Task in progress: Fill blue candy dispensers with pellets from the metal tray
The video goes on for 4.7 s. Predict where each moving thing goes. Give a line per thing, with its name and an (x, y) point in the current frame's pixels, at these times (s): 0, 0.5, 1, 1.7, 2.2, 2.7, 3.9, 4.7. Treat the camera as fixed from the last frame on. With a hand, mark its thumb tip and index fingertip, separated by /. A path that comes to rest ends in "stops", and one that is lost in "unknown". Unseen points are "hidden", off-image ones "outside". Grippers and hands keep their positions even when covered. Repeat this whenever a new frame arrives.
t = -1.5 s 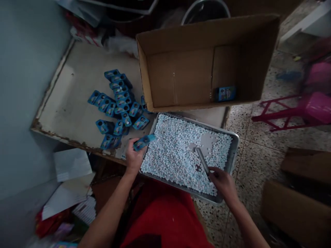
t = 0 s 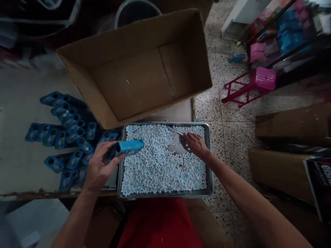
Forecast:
blue candy dispenser: (126, 147) (134, 140) (155, 140) (144, 147) (143, 148) (159, 143) (140, 147) (135, 159)
narrow metal scoop: (179, 134) (173, 147) (168, 159) (160, 165) (184, 160) (172, 162) (193, 151) (161, 166)
left hand: (123, 154)/(118, 144) (135, 148)/(127, 142) (156, 146)/(150, 140) (141, 153)/(145, 145) (145, 152)/(141, 145) (161, 146)/(156, 139) (146, 151)/(142, 144) (136, 162)/(135, 154)
right hand: (185, 141)/(183, 135) (184, 157)/(180, 150) (170, 165)/(167, 160) (165, 176)/(162, 174) (188, 175)/(185, 168) (173, 167)/(171, 162) (198, 163)/(196, 157) (170, 172)/(165, 167)

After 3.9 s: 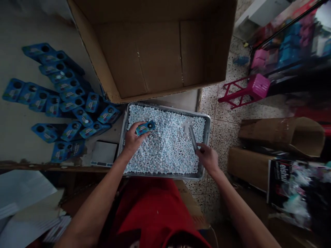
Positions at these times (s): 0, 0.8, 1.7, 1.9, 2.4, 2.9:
blue candy dispenser: (145, 127) (139, 139) (137, 141) (136, 143) (134, 139) (140, 143)
narrow metal scoop: (193, 139) (164, 148) (187, 158) (166, 144) (162, 146) (160, 149)
left hand: (151, 132)/(147, 125) (140, 142)/(140, 133) (140, 144)/(137, 137) (137, 146)/(135, 139) (134, 142)/(133, 135) (141, 145)/(143, 138)
right hand: (197, 150)/(195, 145) (172, 154)/(167, 150) (195, 164)/(189, 161) (170, 148)/(167, 144) (168, 149)/(165, 146) (174, 153)/(168, 155)

